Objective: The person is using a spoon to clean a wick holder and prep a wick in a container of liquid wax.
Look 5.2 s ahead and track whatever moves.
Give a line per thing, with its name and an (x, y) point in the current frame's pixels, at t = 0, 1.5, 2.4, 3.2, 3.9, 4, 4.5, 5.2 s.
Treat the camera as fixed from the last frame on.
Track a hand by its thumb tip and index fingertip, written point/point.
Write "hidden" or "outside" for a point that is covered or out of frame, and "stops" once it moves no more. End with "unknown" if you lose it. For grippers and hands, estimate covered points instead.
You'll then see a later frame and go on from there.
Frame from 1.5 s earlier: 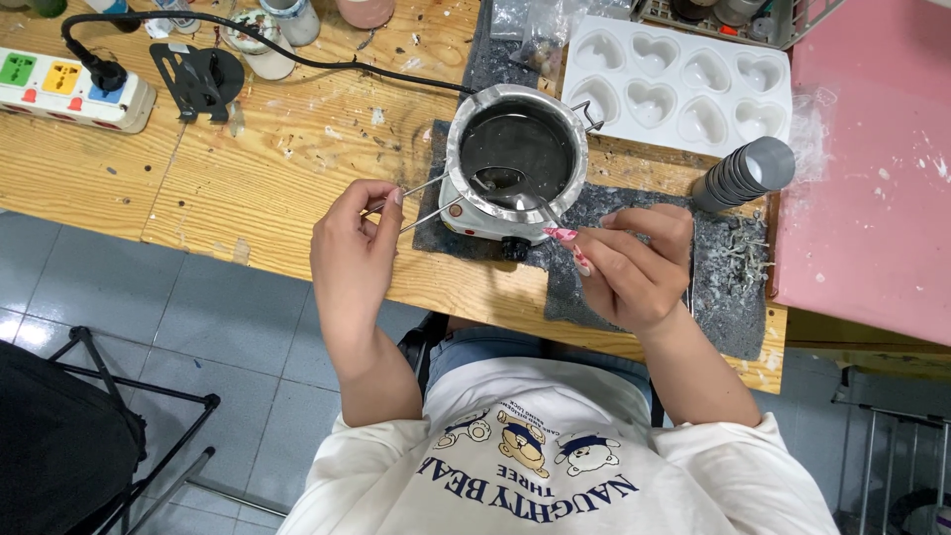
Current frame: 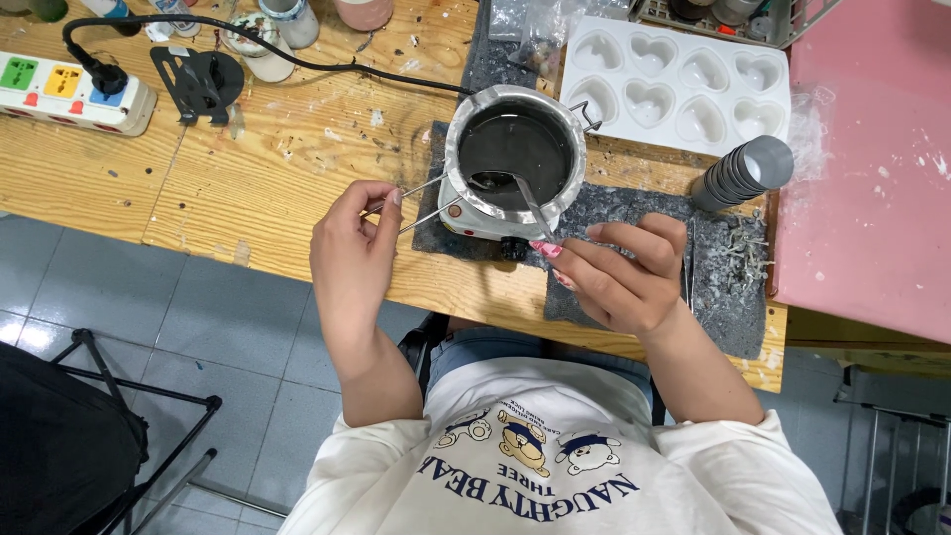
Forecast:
metal spoon: (528, 195) (838, 247) (570, 163) (565, 166) (558, 163) (558, 161) (547, 172) (534, 189)
left hand: (397, 197)/(391, 193) (397, 191)/(392, 194) (414, 212)/(403, 204) stops
right hand: (551, 263)/(552, 248) (866, 305)/(845, 300) (593, 155)/(579, 155) (588, 179)/(585, 169) (640, 131)/(616, 141) (645, 131)/(620, 142) (620, 172)/(608, 169) (583, 237)/(580, 237)

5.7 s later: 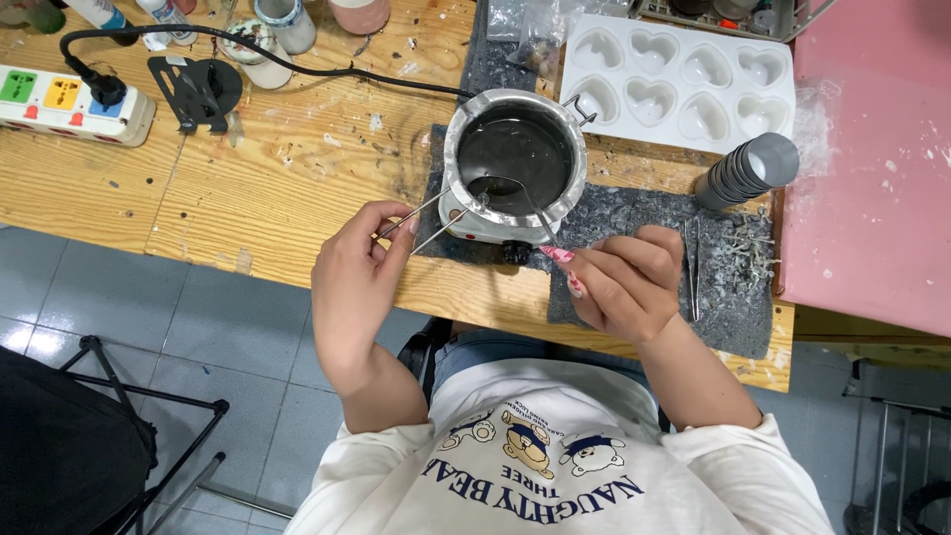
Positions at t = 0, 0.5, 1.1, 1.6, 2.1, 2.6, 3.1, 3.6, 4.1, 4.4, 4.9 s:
metal spoon: (530, 201) (530, 207) (562, 196) (858, 231) (877, 248) (589, 153) (560, 174) (570, 157) (578, 184) (570, 173) (562, 180)
left hand: (414, 225)/(404, 213) (413, 228)/(405, 213) (419, 229)/(408, 217) (421, 229)/(412, 217) (439, 251)/(433, 233) (520, 310)/(525, 283) (567, 310)/(566, 296) (584, 309)/(582, 297) stops
right hand: (574, 264)/(569, 257) (567, 277)/(562, 264) (647, 194)/(625, 192) outside/(939, 308) (941, 309)/(910, 295) (620, 183)/(623, 167) (600, 154)/(583, 156) (609, 173)/(603, 158) (622, 161)/(603, 166) (654, 142)/(630, 152) (634, 169)/(618, 170)

